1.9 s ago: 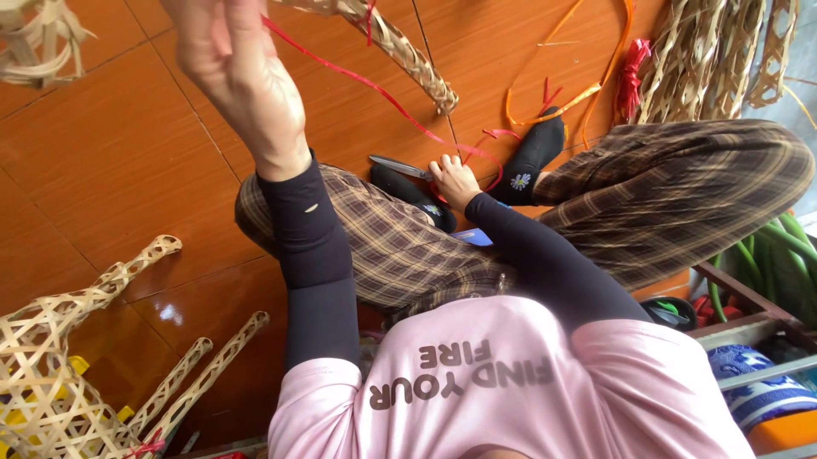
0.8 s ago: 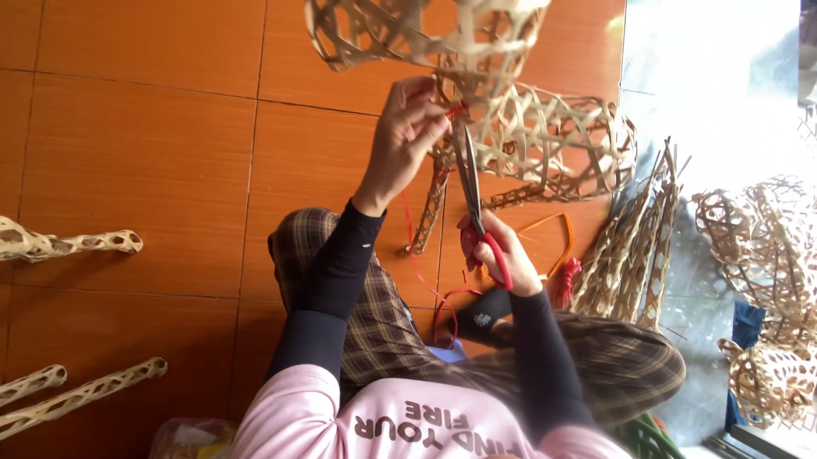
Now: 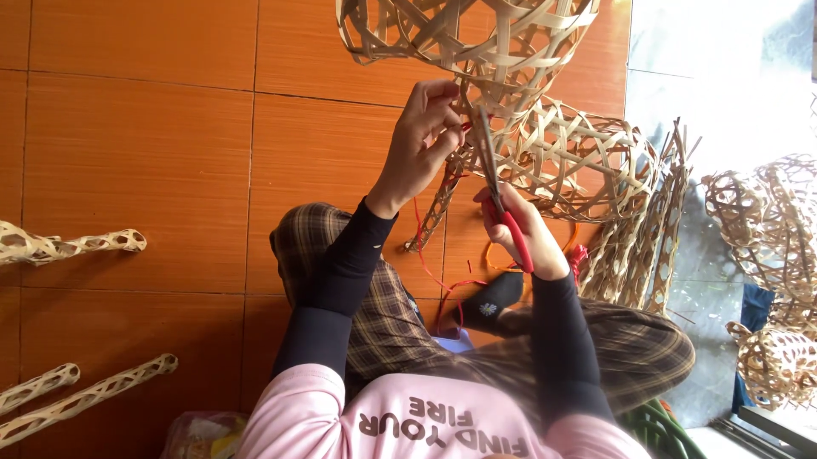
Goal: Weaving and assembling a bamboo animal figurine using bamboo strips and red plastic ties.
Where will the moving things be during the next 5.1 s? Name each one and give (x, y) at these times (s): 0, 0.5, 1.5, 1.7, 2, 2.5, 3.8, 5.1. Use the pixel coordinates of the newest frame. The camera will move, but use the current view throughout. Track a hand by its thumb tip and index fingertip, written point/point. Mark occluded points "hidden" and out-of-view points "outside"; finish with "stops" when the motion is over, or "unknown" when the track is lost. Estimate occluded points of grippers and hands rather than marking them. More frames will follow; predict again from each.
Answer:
red-handled scissors: (498, 198) (497, 238) (470, 248) stops
woven bamboo animal figurine: (536, 138) (523, 130) (513, 142) (506, 140) (499, 129) (486, 131) (487, 88) (487, 88)
left hand: (458, 133)/(459, 140) (457, 124)/(457, 131) (460, 120)/(452, 93) (453, 115)/(442, 90) (450, 106)/(430, 90) (457, 110)/(439, 89) (429, 161)/(430, 136) (431, 159)/(431, 132)
right hand: (488, 231)/(477, 201) (470, 244)/(486, 228) (423, 230)/(453, 197) (435, 222)/(445, 202) (436, 220)/(445, 199) (437, 224)/(448, 202) (619, 260)/(632, 265) (577, 236)/(603, 225)

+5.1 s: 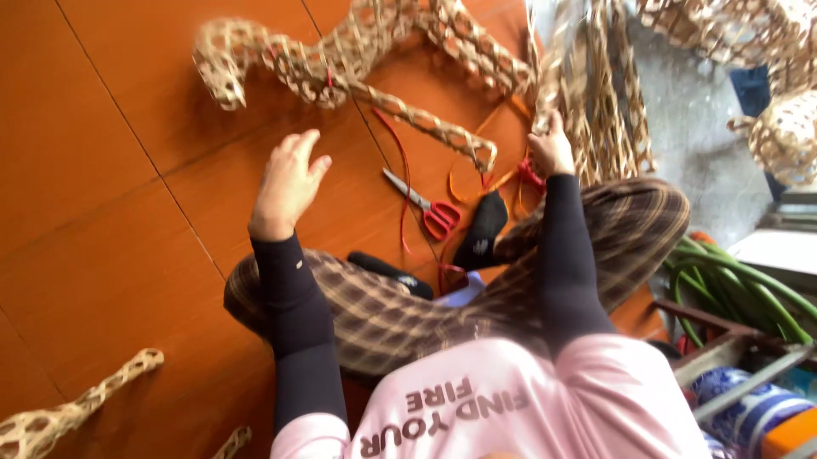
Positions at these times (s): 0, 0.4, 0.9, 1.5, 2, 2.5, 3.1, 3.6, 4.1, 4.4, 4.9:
narrow woven bamboo tube: (551, 70) (564, 63) (448, 138) (421, 103) (335, 107) (393, 147) (331, 192) (318, 172) (362, 160) (366, 164) (370, 168)
narrow woven bamboo tube: hidden hidden (512, 101) (476, 97) (588, 82) (562, 137) stops
left hand: (329, 160)/(315, 132) (329, 159)/(316, 132) (439, 160)/(422, 114) (417, 157)/(408, 113) (342, 130)/(325, 96) (392, 164)/(377, 125) (244, 130)/(281, 111) (311, 128)/(335, 122) (371, 144)/(393, 140) (374, 149)/(395, 139) (377, 148)/(397, 153)
right hand: (532, 133)/(553, 106) (544, 110)/(570, 86) (443, 256)/(458, 226) (493, 142)/(496, 108) (558, 112)/(570, 99) (396, 212)/(392, 182) (387, 242)/(368, 236) (395, 183)/(377, 169) (403, 85)/(377, 75) (401, 81)/(399, 64) (391, 113)/(391, 117)

